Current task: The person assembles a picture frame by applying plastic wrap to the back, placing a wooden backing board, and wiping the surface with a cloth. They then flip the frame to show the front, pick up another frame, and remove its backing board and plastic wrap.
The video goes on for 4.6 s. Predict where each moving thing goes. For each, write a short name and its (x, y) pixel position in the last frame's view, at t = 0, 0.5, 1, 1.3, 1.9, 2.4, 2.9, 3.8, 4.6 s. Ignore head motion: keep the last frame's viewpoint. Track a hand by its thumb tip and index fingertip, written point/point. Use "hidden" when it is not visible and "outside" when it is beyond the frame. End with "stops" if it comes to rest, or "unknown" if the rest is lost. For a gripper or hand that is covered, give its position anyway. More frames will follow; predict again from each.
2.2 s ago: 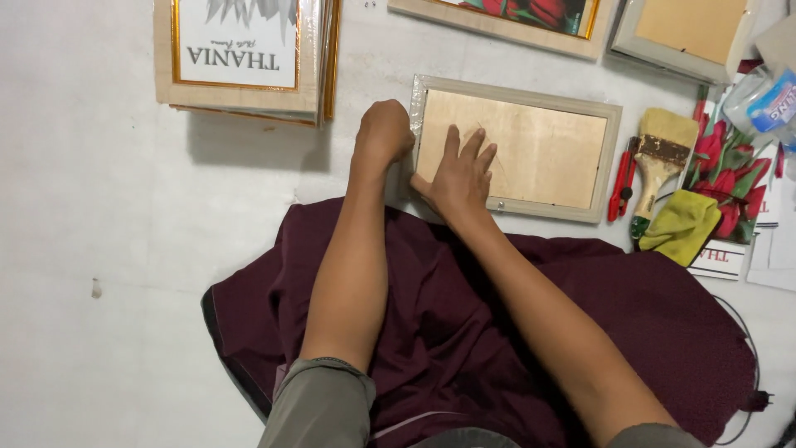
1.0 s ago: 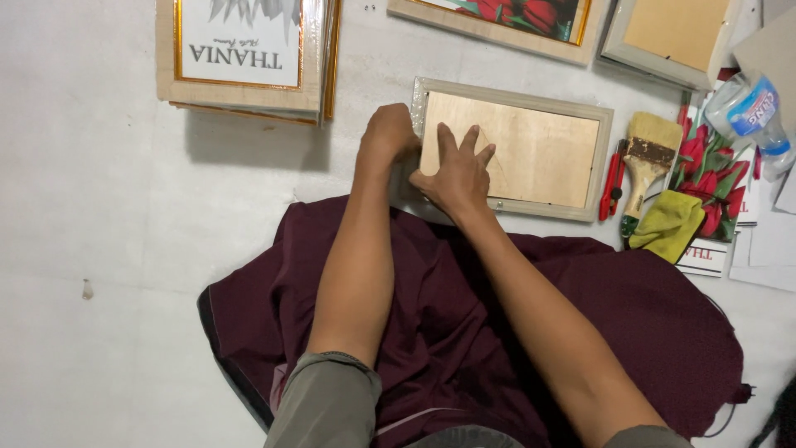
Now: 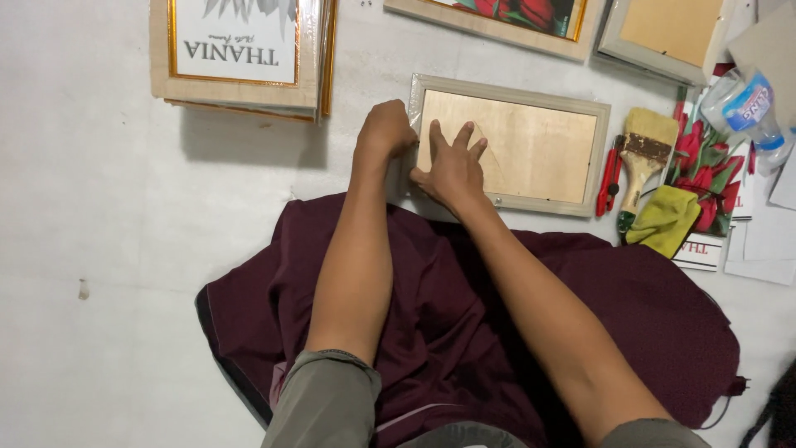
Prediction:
wide paintbrush: (643, 159) (643, 159) (643, 159) (643, 159) (643, 159) (643, 159) (643, 159) (643, 159) (675, 116)
left hand: (407, 139)/(401, 119) (418, 147)/(400, 113) (427, 154)/(402, 113) (415, 148)/(407, 112) (463, 188)/(460, 141) (468, 184)/(437, 131) (460, 178)/(418, 148) (445, 149)/(409, 126) (425, 150)/(407, 129)
right hand: (412, 174)/(438, 125) (466, 187)/(442, 147) (563, 220)/(538, 182) (583, 211)/(575, 179) (588, 193)/(594, 192) (592, 184)/(596, 173) (585, 186)/(589, 170) (573, 191)/(586, 175) (698, 159)/(694, 123)

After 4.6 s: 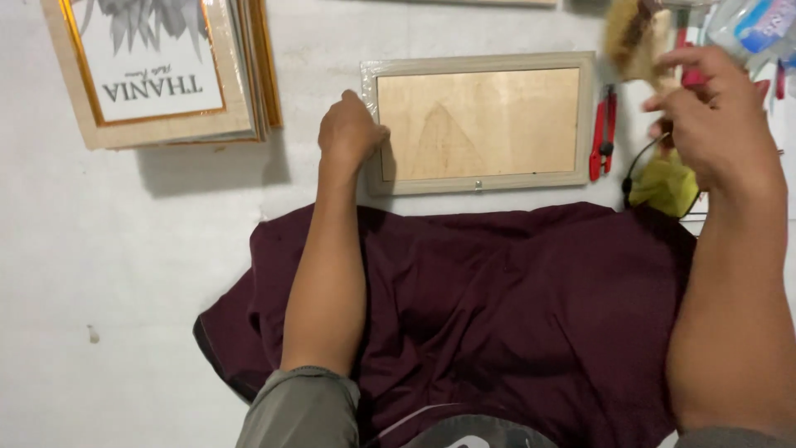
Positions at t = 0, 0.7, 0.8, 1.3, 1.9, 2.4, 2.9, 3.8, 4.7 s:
wide paintbrush: (647, 50) (465, 171) (501, 163) (479, 173) (425, 165) (518, 127) (605, 73) (565, 154) (408, 165)
right hand: (668, 101)/(662, 59) (464, 178)/(456, 157) (506, 180)/(494, 155) (485, 192)/(470, 161) (427, 172)/(418, 153) (528, 129)/(516, 110) (609, 76)/(604, 47) (552, 165)/(556, 161) (406, 170)/(392, 158)

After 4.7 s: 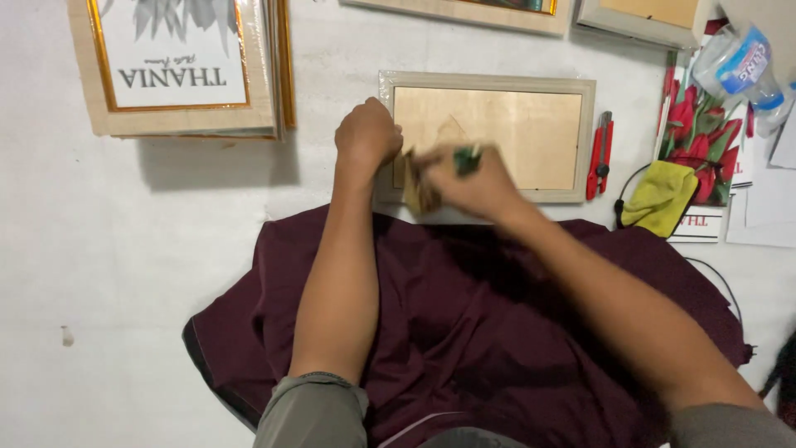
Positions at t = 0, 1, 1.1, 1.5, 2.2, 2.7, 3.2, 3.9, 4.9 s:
wide paintbrush: (429, 174) (569, 157) (554, 169) (424, 147) (599, 107) (651, 148) (647, 160) stops
yellow-green cloth: (658, 198) (658, 198) (658, 198) (658, 198) (658, 198) (658, 198) (658, 198) (667, 211) (500, 231)
left hand: (395, 136)/(376, 122) (397, 124)/(384, 124) (396, 123)/(383, 124) (391, 117)/(373, 107) (398, 116)/(378, 114) (401, 122)/(379, 118) (400, 128)/(377, 118) (399, 133)/(382, 137) (404, 132)/(381, 124)
right hand: (432, 178)/(417, 165) (576, 184)/(560, 169) (548, 199)/(535, 175) (421, 147)/(411, 134) (607, 104)/(601, 97) (621, 181)/(626, 172) (665, 191)/(689, 161) (670, 203)/(689, 180) (496, 216)/(495, 206)

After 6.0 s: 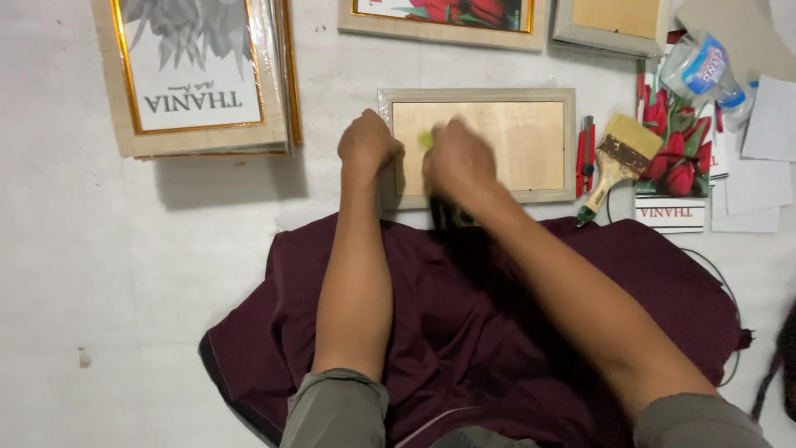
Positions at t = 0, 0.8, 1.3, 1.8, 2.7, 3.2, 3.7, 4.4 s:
black picture frame with wooden back: (478, 148) (481, 148) (478, 150) (479, 151) (486, 124) (517, 91) stops
yellow-green cloth: (440, 172) (564, 130) (699, 203) outside stops
left hand: (395, 151)/(376, 134) (402, 150)/(373, 129) (398, 153)/(373, 142) (390, 148)/(372, 150) (401, 95)/(391, 96) (394, 101)/(389, 66) (398, 107)/(378, 63) (387, 103)/(390, 64)
right hand: (425, 146)/(439, 148) (558, 113)/(555, 100) (660, 173)/(678, 135) (553, 155)/(562, 151) (576, 134)/(583, 126) (644, 116)/(629, 91) (634, 119)/(622, 95) (635, 116)/(628, 94)

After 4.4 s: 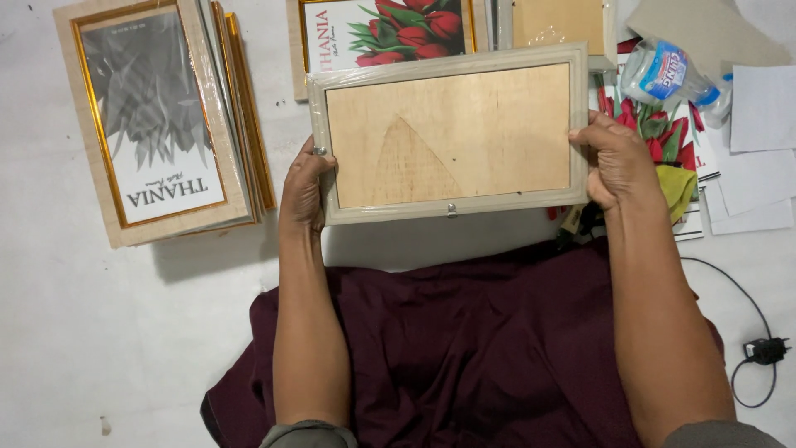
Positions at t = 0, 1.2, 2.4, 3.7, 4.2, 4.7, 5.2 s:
black picture frame with wooden back: (450, 134) (443, 142) (453, 136) (451, 134) (455, 135) (448, 130) (466, 140)
left hand: (329, 165)/(335, 127) (316, 158)/(307, 115) (338, 173)/(331, 131) (320, 155)/(323, 126) (328, 156)/(329, 125) (327, 157)/(326, 123) (340, 162)/(336, 120)
right hand: (579, 138)/(574, 115) (572, 138)/(570, 98) (584, 128)/(571, 122) (576, 145)/(569, 121) (580, 145)/(572, 116) (581, 139)/(574, 109) (633, 138)/(617, 116)

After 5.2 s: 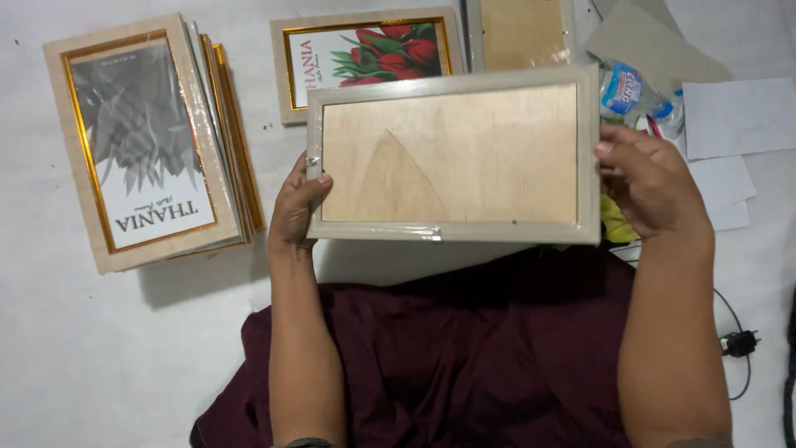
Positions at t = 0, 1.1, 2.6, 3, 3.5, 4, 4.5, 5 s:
black picture frame with wooden back: (449, 158) (403, 204) (552, 28) (548, 13) (545, 18) (535, 24) (523, 13) (523, 13)
left hand: (328, 183)/(323, 142) (322, 170)/(335, 180) (312, 165)/(338, 123) (315, 163)/(341, 120) (323, 164)/(350, 119) (325, 167)/(352, 122) (323, 147)/(313, 136) (106, 240)/(108, 250)
right hand: (603, 153)/(587, 133) (451, 262)/(446, 262) (574, 76)/(569, 68) (567, 56)/(565, 54) (560, 55)/(555, 64) (556, 66)/(551, 78) (457, 111)/(467, 106) (225, 212)/(254, 212)

